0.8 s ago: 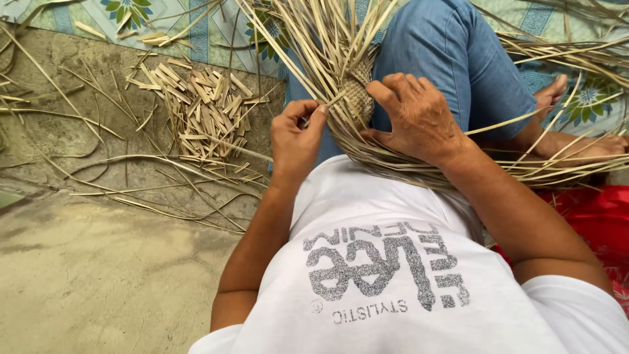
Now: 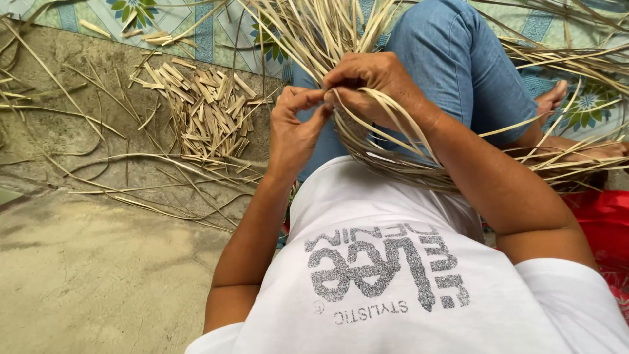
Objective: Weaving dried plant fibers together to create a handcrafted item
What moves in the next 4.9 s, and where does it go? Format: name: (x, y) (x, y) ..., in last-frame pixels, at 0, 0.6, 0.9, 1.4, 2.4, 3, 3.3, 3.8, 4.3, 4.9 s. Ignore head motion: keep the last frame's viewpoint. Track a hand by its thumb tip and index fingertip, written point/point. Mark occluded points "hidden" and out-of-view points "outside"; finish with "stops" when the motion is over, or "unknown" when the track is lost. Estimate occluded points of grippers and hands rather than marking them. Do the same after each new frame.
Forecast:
partly woven straw piece with long loose fibers: (352, 98) (357, 103) (351, 103) (354, 101) (354, 105) (356, 105) (359, 104) (360, 105) (356, 95) (365, 93)
left hand: (332, 111)/(334, 104) (338, 109)/(344, 106) (332, 105)/(332, 99) (333, 108)/(339, 109) (342, 106)/(339, 102) (343, 114)/(347, 114) (346, 113)/(341, 108) (347, 120)/(345, 106) (338, 106)/(333, 103) (348, 78)/(337, 85)
right hand: (335, 97)/(327, 92) (348, 112)/(340, 114) (314, 92)/(310, 77) (335, 105)/(326, 104) (330, 83)/(325, 77) (329, 91)/(326, 92) (360, 80)/(367, 81) (330, 70)/(343, 62) (366, 128)/(361, 122) (346, 183)/(353, 172)

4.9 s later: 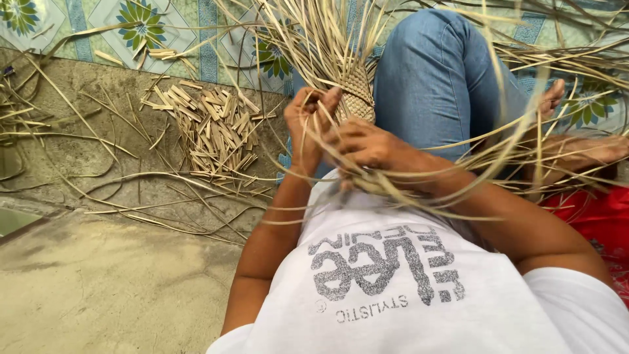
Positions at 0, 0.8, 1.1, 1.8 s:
left hand: (337, 86)/(327, 94) (249, 90)/(258, 77) (346, 118)/(337, 80) (304, 84)/(301, 59)

